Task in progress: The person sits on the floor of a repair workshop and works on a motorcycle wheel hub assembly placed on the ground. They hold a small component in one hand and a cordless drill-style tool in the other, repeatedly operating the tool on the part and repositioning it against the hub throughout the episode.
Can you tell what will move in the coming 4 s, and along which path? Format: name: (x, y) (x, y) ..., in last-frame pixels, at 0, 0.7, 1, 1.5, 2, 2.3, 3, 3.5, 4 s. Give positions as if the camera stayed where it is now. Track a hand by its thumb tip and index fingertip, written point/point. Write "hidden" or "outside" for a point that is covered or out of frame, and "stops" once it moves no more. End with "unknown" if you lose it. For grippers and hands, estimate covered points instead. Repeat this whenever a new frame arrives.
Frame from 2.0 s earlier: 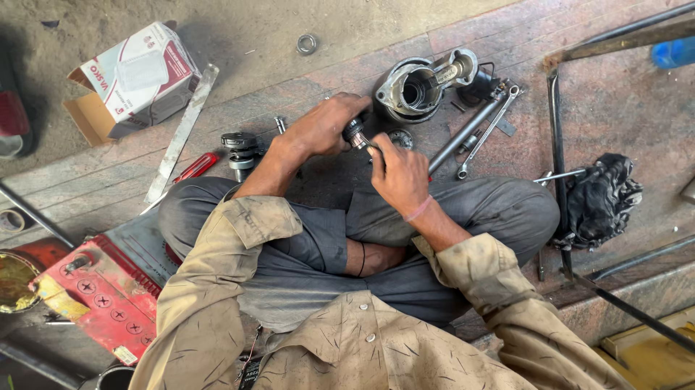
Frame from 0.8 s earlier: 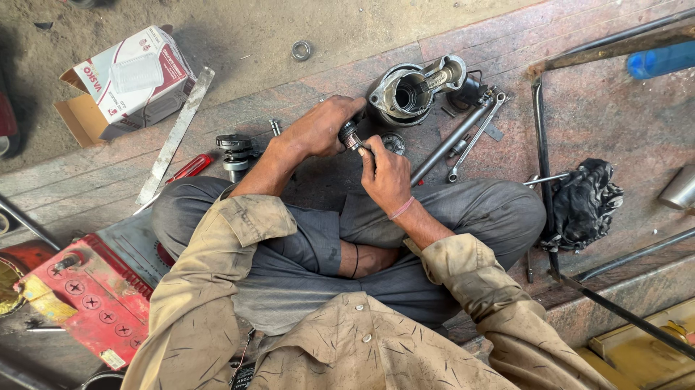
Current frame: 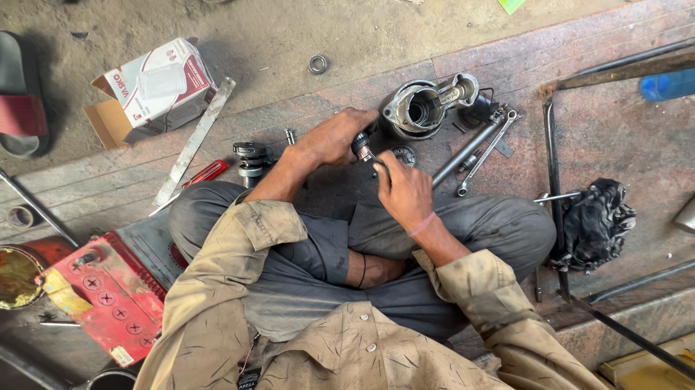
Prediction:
left hand: (354, 152)/(372, 124) (353, 151)/(369, 124) (354, 151)/(366, 125) (352, 152)/(367, 123) (364, 155)/(397, 114) outside/(560, 221) (555, 350)/(625, 296) (335, 158)/(368, 108) (356, 152)/(373, 114)

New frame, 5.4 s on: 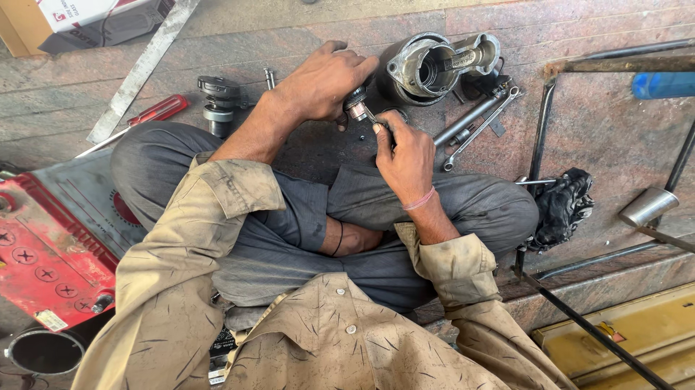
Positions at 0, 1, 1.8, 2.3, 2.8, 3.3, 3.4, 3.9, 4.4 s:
motor armature with copper commutator: (355, 101) (353, 96) (353, 83) (357, 91) (356, 97) (357, 96) (356, 96) (353, 85) (358, 82)
thin metal scraping blade: (375, 119) (371, 120) (371, 112) (374, 129) (377, 120) (376, 118) (375, 118) (372, 107) (375, 103)
left hand: (345, 102)/(365, 70) (338, 99)/(364, 79) (333, 90)/(364, 71) (340, 99)/(367, 75) (336, 109)/(369, 80) (333, 106)/(364, 82) (334, 103)/(369, 79) (334, 103)/(364, 71) (336, 96)/(367, 68)
right hand: (376, 126)/(379, 119) (374, 126)/(375, 118) (372, 117)/(373, 112) (379, 133)/(381, 128) (382, 126)/(388, 118) (377, 124)/(384, 119) (377, 123)/(383, 118) (373, 112)/(378, 110) (374, 107)/(379, 105)

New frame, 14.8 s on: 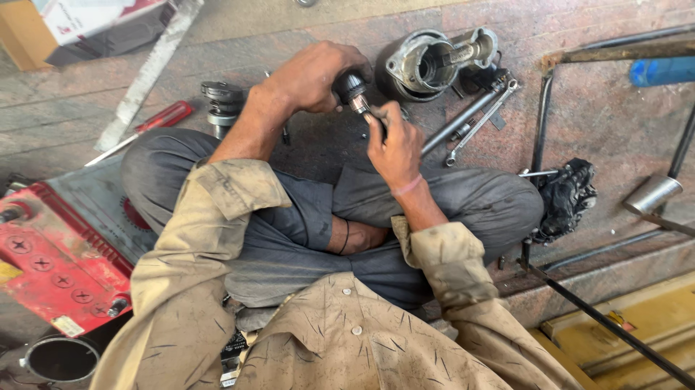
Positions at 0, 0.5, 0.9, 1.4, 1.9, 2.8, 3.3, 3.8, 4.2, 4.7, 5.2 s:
thin metal scraping blade: (370, 113) (370, 115) (367, 105) (376, 105) (371, 109) (368, 110) (368, 114) (368, 111) (364, 111) (360, 100) (361, 110)
left hand: (334, 105)/(362, 74) (331, 99)/(363, 72) (337, 94)/(362, 68) (336, 94)/(360, 69) (335, 99)/(364, 72) (338, 97)/(363, 69) (337, 100)/(366, 71) (332, 99)/(365, 70) (327, 97)/(354, 72) (326, 99)/(352, 71) (326, 94)/(363, 52)
right hand: (369, 116)/(377, 116) (370, 119)/(378, 118) (365, 107)/(373, 109) (376, 111)/(386, 110) (369, 114)/(377, 113) (366, 114)/(374, 115) (368, 120)/(375, 121) (367, 114)/(375, 114) (362, 111)/(371, 111) (361, 109)/(368, 108) (356, 110)/(365, 112)

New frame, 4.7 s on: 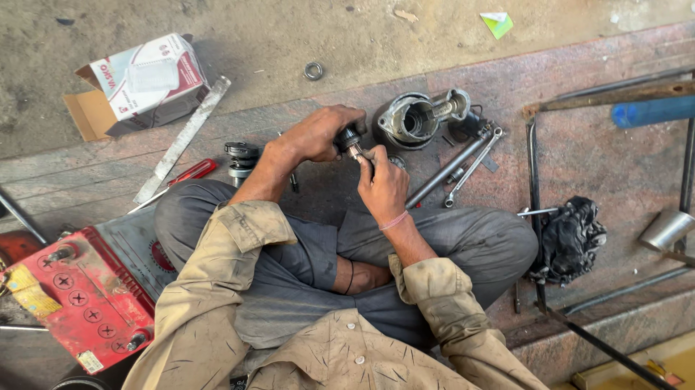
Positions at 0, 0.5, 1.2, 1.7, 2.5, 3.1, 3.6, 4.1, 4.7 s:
thin metal scraping blade: (363, 154) (364, 162) (366, 158) (365, 157) (363, 156) (361, 148) (364, 152) (361, 149) (372, 142)
left hand: (333, 154)/(354, 130) (333, 150)/(362, 115) (329, 148)/(360, 119) (329, 151)/(351, 126) (331, 151)/(354, 127) (331, 145)/(355, 123) (333, 147)/(357, 121) (333, 146)/(354, 124) (346, 147)/(374, 114)
right hand: (364, 161)/(370, 160) (360, 162)/(367, 163) (363, 161)/(372, 163) (361, 159)/(370, 161) (359, 158)/(368, 158) (357, 149)/(363, 149) (359, 155)/(367, 154) (360, 154)/(367, 153) (367, 144)/(378, 150)

